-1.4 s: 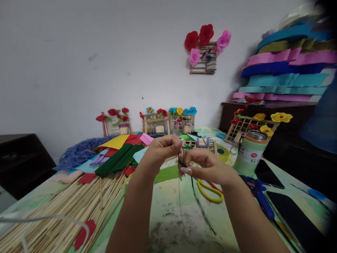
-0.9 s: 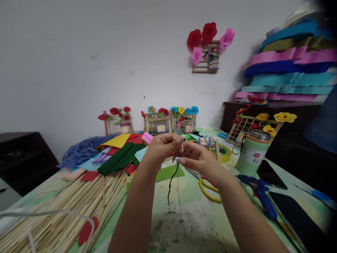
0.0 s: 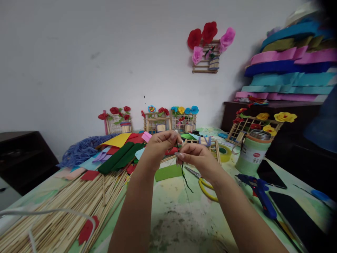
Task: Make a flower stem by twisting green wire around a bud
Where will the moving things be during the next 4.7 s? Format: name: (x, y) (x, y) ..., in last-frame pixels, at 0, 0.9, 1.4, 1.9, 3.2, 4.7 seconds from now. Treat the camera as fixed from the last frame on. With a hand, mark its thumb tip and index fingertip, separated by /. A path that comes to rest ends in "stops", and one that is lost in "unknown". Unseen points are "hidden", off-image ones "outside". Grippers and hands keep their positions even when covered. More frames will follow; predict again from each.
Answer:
thin wire stem with green paper wrap: (179, 153) (180, 151) (181, 150) (179, 151) (171, 150) (176, 150)
left hand: (181, 132)/(181, 143) (183, 134)/(173, 145) (184, 134)/(174, 145) (180, 132)/(171, 143) (161, 127)/(155, 137) (181, 136)/(172, 146)
right hand: (177, 154)/(180, 158) (181, 156)/(179, 159) (181, 156)/(181, 156) (182, 153)/(177, 156) (180, 165)/(180, 159) (178, 152)/(176, 160)

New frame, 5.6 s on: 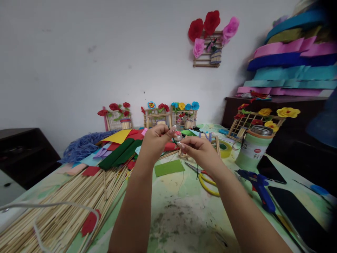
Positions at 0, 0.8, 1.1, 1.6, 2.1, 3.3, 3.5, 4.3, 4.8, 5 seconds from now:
thin wire stem with green paper wrap: (177, 143) (180, 142) (179, 141) (181, 142) (179, 141) (179, 142) (178, 142) (179, 141) (180, 144) (187, 151)
left hand: (178, 127)/(172, 138) (185, 133)/(179, 135) (182, 133)/(176, 139) (185, 135)/(180, 137) (181, 134)/(176, 141) (177, 127)/(174, 133) (177, 127)/(174, 133) (181, 128)/(177, 135) (177, 127)/(173, 133) (189, 135)/(186, 140)
right hand: (178, 144)/(178, 150) (180, 143)/(177, 146) (179, 143)/(177, 146) (180, 141)/(180, 146) (180, 143)/(178, 145) (179, 145)/(180, 147) (176, 146)/(181, 148) (179, 144)/(181, 144) (186, 143)/(186, 143) (206, 128)/(202, 125)

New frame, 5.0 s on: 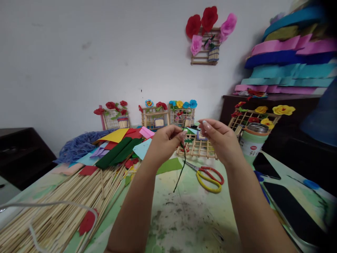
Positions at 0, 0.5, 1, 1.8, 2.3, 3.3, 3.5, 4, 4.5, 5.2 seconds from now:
thin wire stem with green paper wrap: (184, 149) (197, 146) (197, 145) (199, 144) (201, 144) (208, 147) stops
left hand: (187, 133)/(183, 138) (203, 142)/(200, 145) (205, 141)/(204, 143) (206, 142)/(204, 147) (205, 142)/(205, 144) (214, 147)/(213, 152) (213, 147)/(213, 150) (214, 147)/(213, 152) (214, 148)/(213, 151) (214, 150)/(211, 156)
right hand: (203, 125)/(199, 123) (203, 128)/(203, 129) (201, 129)/(201, 131) (205, 128)/(201, 131) (204, 127)/(206, 135) (208, 129)/(212, 138) (214, 127)/(205, 135) (213, 127)/(212, 135) (211, 128)/(216, 137) (213, 128)/(216, 136)

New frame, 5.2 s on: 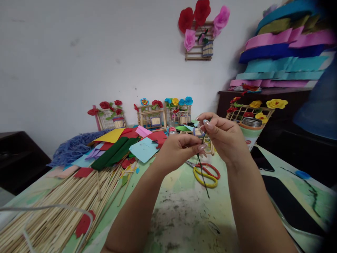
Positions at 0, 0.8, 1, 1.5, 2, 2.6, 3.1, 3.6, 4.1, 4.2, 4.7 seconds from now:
right hand: (204, 124)/(207, 132) (205, 123)/(208, 130) (204, 121)/(211, 131) (202, 124)/(210, 135) (204, 128)/(206, 135) (202, 128)/(203, 134) (206, 125)/(203, 126) (206, 125)/(210, 128) (205, 124)/(211, 129) (205, 125)/(204, 126) (206, 122)/(209, 127)

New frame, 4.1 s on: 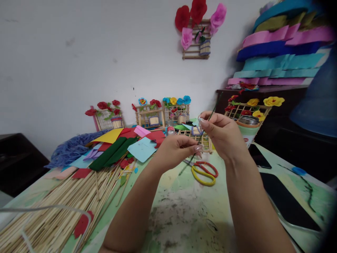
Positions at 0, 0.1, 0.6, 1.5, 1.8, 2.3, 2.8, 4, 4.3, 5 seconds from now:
thin wire stem with green paper wrap: (201, 137) (201, 136) (199, 137) (197, 136) (197, 135) (198, 134) (198, 131) (197, 124) (195, 118) (197, 112)
left hand: (203, 148)/(199, 153) (202, 148)/(199, 153) (202, 146)/(199, 151) (200, 146)/(198, 150) (200, 145)/(197, 151) (200, 144)/(197, 151) (200, 145)/(198, 151) (197, 142)/(195, 146) (193, 140)/(192, 143) (189, 138)/(188, 144)
right hand: (200, 123)/(206, 127) (200, 123)/(199, 124) (201, 120)/(204, 125) (198, 123)/(203, 131) (198, 123)/(196, 126) (197, 125)/(198, 130) (196, 124)/(202, 132) (191, 128)/(191, 132) (187, 128)/(190, 132) (186, 128)/(190, 130)

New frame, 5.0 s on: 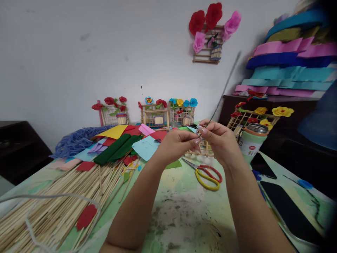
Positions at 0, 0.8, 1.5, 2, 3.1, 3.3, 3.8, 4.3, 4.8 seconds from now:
thin wire stem with green paper wrap: (213, 116) (205, 121) (178, 126) (177, 124) (171, 122) (171, 122) (172, 123) (173, 122) (178, 124)
left hand: (203, 141)/(201, 147) (188, 145)/(187, 147) (187, 124)/(184, 129) (185, 122)/(181, 128) (176, 116)/(174, 117) (176, 117)/(173, 120) (176, 117)/(173, 121) (177, 117)/(174, 122) (184, 119)/(181, 127)
right hand: (200, 130)/(205, 133) (196, 135)/(203, 139) (181, 147)/(183, 151) (181, 142)/(183, 149) (187, 136)/(187, 138) (188, 135)/(187, 139) (188, 136)/(188, 134) (195, 131)/(190, 136) (194, 131)/(192, 132)

